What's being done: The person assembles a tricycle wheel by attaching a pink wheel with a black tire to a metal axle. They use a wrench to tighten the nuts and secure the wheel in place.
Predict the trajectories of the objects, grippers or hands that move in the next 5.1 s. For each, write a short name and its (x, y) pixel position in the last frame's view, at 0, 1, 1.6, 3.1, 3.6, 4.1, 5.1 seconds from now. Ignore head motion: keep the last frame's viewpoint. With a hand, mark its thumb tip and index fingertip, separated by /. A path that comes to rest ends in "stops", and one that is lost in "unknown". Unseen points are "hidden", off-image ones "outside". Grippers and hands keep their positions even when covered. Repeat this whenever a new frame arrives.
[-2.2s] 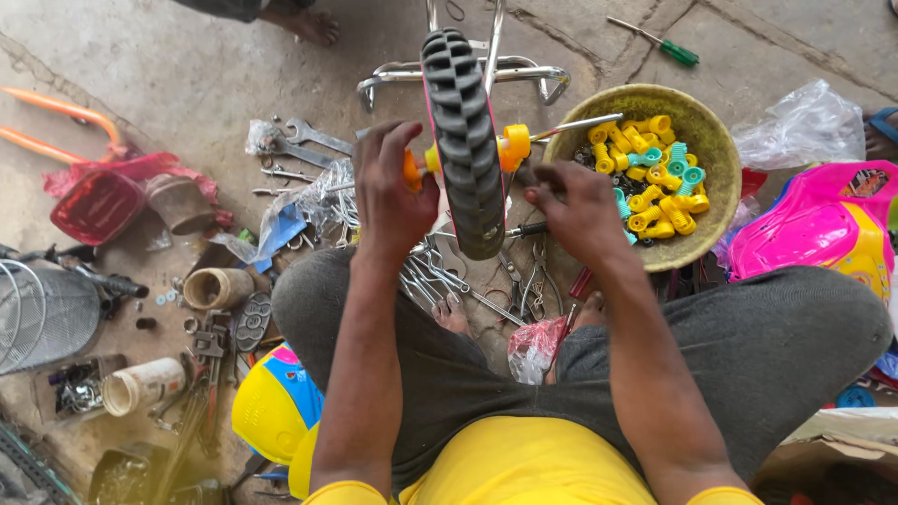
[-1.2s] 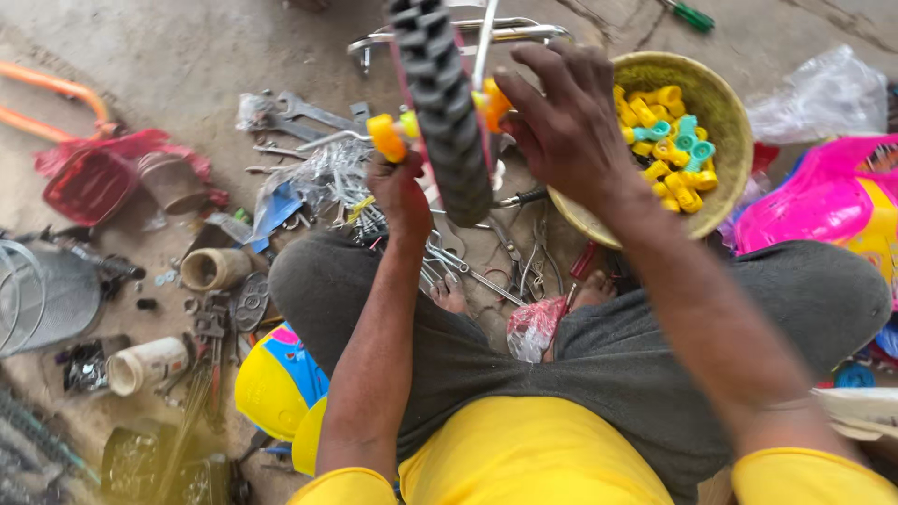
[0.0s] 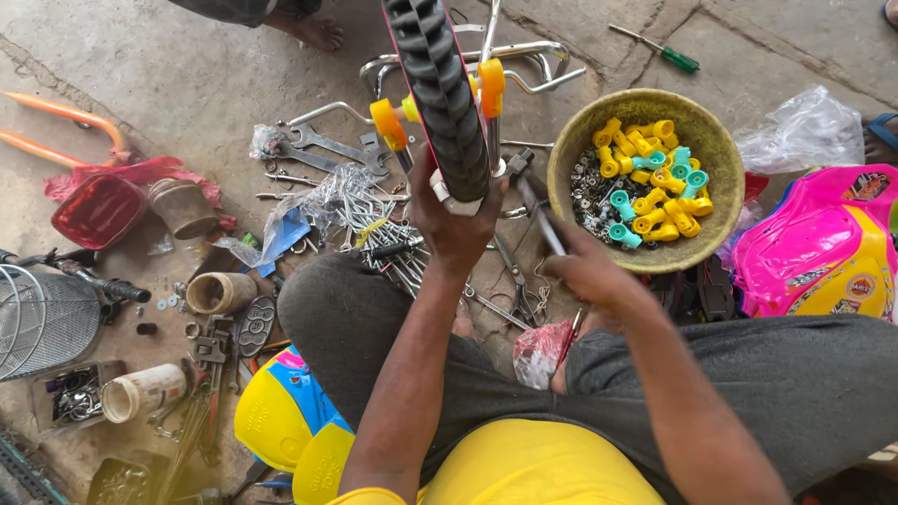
pink wheel with black tire and crank axle: (438, 84) (443, 84) (448, 88) (422, 55) (409, 49) (417, 54) (522, 44)
chrome tricycle frame with fork: (491, 147) (500, 142) (501, 143) (471, 129) (468, 137) (468, 139) (486, 144)
metal pliers: (544, 222) (608, 65) (545, 73) hidden (536, 19) (552, 22) (570, 27)
left hand: (501, 182)/(428, 148) (499, 160)/(427, 122) (490, 173)/(412, 130) (362, 87)/(387, 116) (361, 88)/(386, 117) (358, 90)/(385, 123) (429, 76)/(460, 111)
right hand: (549, 266)/(553, 212) (561, 92)/(566, 35) (552, 111)/(542, 51) (592, 10)/(607, 14) (539, 56)/(525, 6) (536, 22)/outside (512, 54)/(545, 10)

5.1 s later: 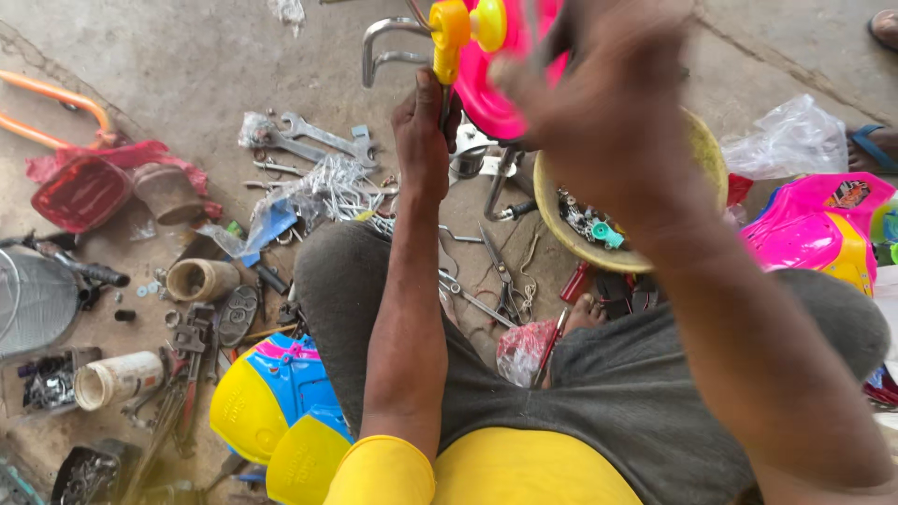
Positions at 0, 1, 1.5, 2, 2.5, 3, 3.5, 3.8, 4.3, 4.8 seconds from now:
pink wheel with black tire and crank axle: (512, 49) (477, 55) (434, 38) (456, 69) (440, 54) (444, 71) (478, 111) (456, 115) (487, 108) hidden
chrome tricycle frame with fork: (477, 147) (470, 156) (463, 152) (460, 152) (450, 149) (457, 158) (458, 153) (428, 155) (444, 169) (413, 165)
metal pliers: (547, 35) (546, 39) (422, 42) (496, 55) (584, 71) (560, 87) (583, 139) (515, 210) hidden hidden
left hand: (420, 79)/(452, 114) (387, 84)/(430, 116) (383, 80)/(425, 110) (377, 74)/(419, 93) (346, 77)/(388, 92) (348, 83)/(392, 103) (396, 120)/(425, 112) (365, 119)/(379, 105) (447, 169)/(430, 171) (413, 138)/(414, 145)
right hand: (497, 59)/(529, 17) (509, 80)/(523, 27) (431, 91)/(429, 40) unknown

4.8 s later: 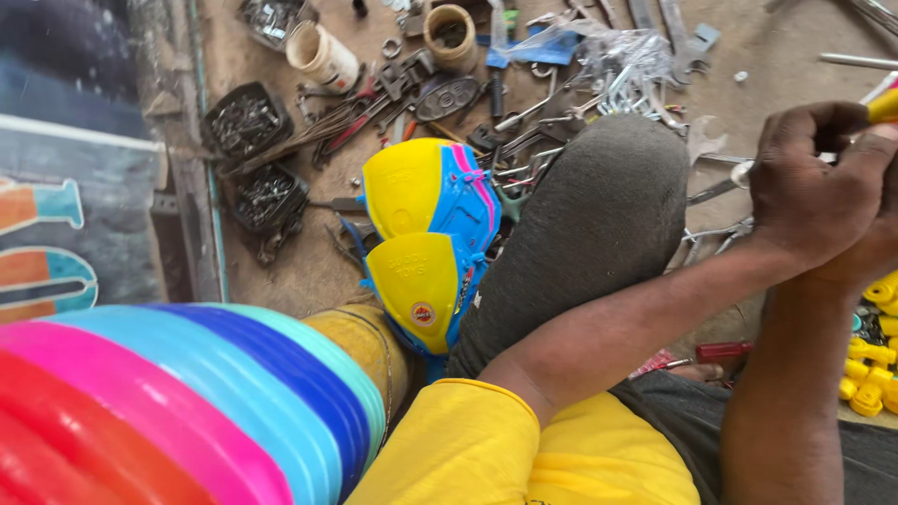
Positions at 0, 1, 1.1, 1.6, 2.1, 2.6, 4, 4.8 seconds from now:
pink wheel with black tire and crank axle: hidden hidden hidden outside (877, 76) (797, 66) (743, 48) (763, 41)
chrome tricycle frame with fork: (800, 154) (856, 187) (866, 187) (875, 197) (872, 202) (845, 183) (800, 171) (802, 174)
left hand: (883, 142)/(851, 143) (861, 203)/(802, 170) (856, 205)/(799, 167) (869, 271)/(857, 226) (887, 309)/(890, 307) (886, 301)/(892, 299) (809, 308)/(825, 308) (812, 310)/(819, 310)
right hand: (811, 147)/(816, 137) (742, 175)/(749, 173) (758, 197)/(764, 195) outside (789, 364)/(797, 345) (800, 339)/(799, 332) (791, 358)/(786, 353) (810, 357)/(810, 355)

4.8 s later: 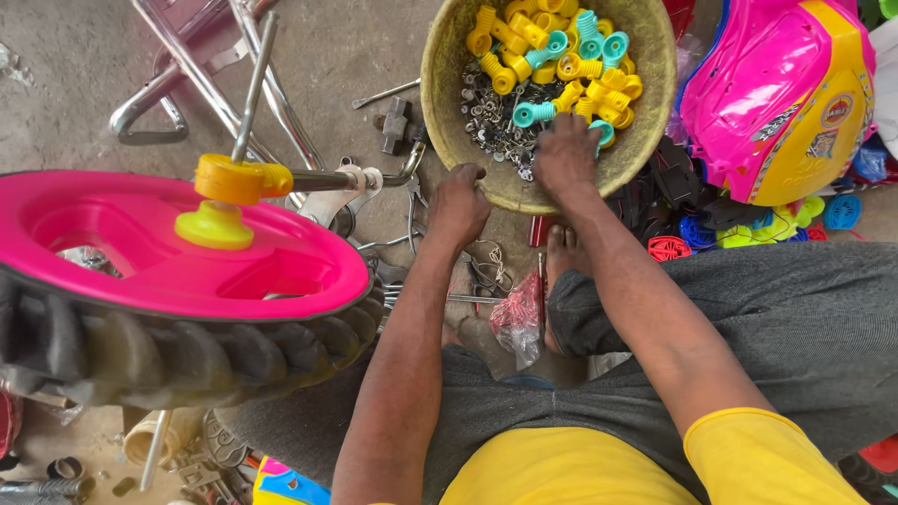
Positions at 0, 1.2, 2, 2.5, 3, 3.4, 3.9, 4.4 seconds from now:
pink wheel with black tire and crank axle: (182, 274) (269, 195) (218, 156) (230, 188) (226, 252) (227, 292) (232, 264) (235, 246)
chrome tricycle frame with fork: (334, 194) (336, 148) (311, 149) (328, 164) (250, 143) (259, 151) (254, 144) (250, 143)
small metal bolt: hidden hidden (492, 129) (366, 149) (280, 184) (285, 204) (309, 208) (307, 198)
left hand: (477, 186)/(480, 171) (464, 189)/(459, 172) (443, 218)/(438, 199) (445, 252)/(422, 233) (309, 304)/(273, 297) (307, 284)/(275, 282) (306, 282)/(285, 274) (297, 268)/(296, 264)
right hand: (539, 151)/(538, 147) (478, 133)/(477, 119) (503, 140)/(485, 108) (397, 138)/(393, 120) (296, 198)/(291, 173) (304, 216)/(299, 195) (332, 221)/(330, 203) (328, 208)/(331, 195)

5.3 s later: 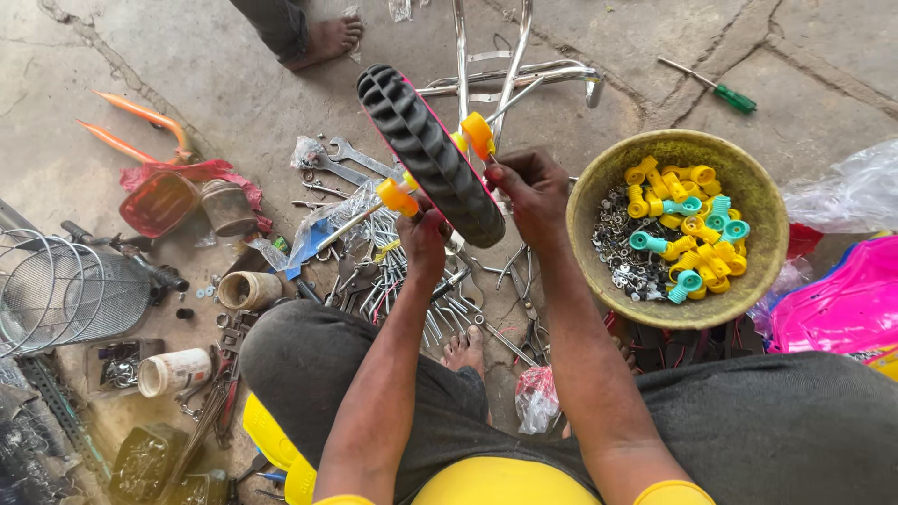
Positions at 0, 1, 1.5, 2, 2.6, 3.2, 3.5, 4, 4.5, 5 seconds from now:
pink wheel with black tire and crank axle: (431, 154) (473, 47) (507, 39) (504, 39) (497, 41) (534, 68) (542, 71) (579, 82) (587, 105) (526, 137)
chrome tricycle frame with fork: (484, 112) (461, 159) (496, 184) (494, 198) (495, 201) (507, 231) (508, 234) (512, 243) (513, 186) (454, 68)
small metal bolt: (492, 160) hidden hidden (502, 108) hidden hidden hidden hidden hidden hidden
left hand: (439, 207)/(436, 208) (424, 74)/(416, 91) (448, 90)/(478, 91) (464, 115)/(491, 114) (467, 126)/(496, 121) (503, 151)/(526, 137) (509, 159)/(532, 145) (538, 173)/(560, 158) (538, 201)/(555, 183) (498, 219)/(490, 191)
right hand: (498, 162)/(502, 162) (527, 91)/(524, 94) (542, 142)/(544, 129) (519, 110)/(514, 105) (503, 111)/(508, 101) (538, 145)/(536, 147) (547, 150)/(546, 152) (578, 163)/(580, 161) (575, 198)/(576, 195) (517, 210)/(516, 207)

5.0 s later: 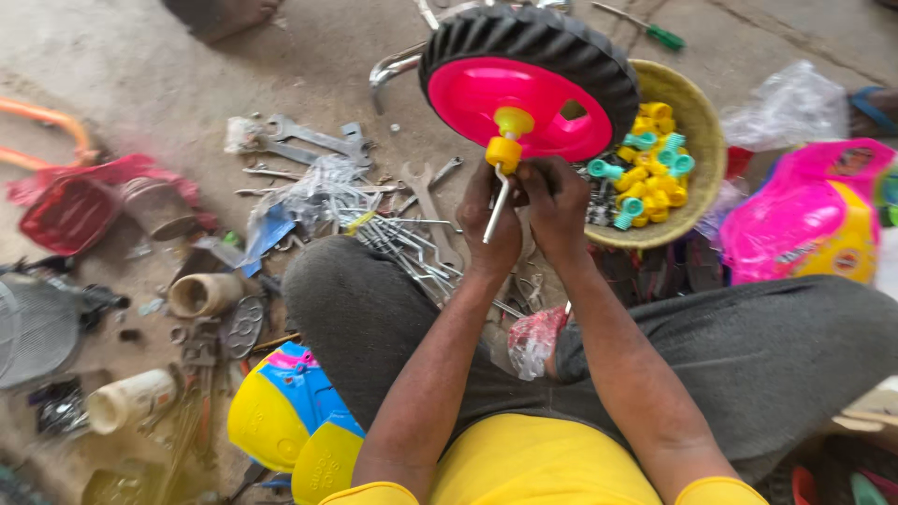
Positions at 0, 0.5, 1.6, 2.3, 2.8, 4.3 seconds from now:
pink wheel with black tire and crank axle: (526, 91) (517, 106) (508, 114) (527, 113) (529, 111) (525, 104)
chrome tricycle frame with fork: (449, 28) (482, 27) (496, 23) (490, 25) (467, 32) (441, 37)
left hand: (507, 176)/(495, 150) (502, 184)/(490, 161) (451, 168)/(487, 168) (514, 192)/(499, 165) (509, 195)/(494, 170) (509, 184)/(485, 162)
right hand: (523, 166)/(520, 164) (507, 188)/(510, 179) (507, 187)/(511, 185) (523, 182)/(520, 183) (522, 182)/(523, 179) (514, 182)/(522, 168)

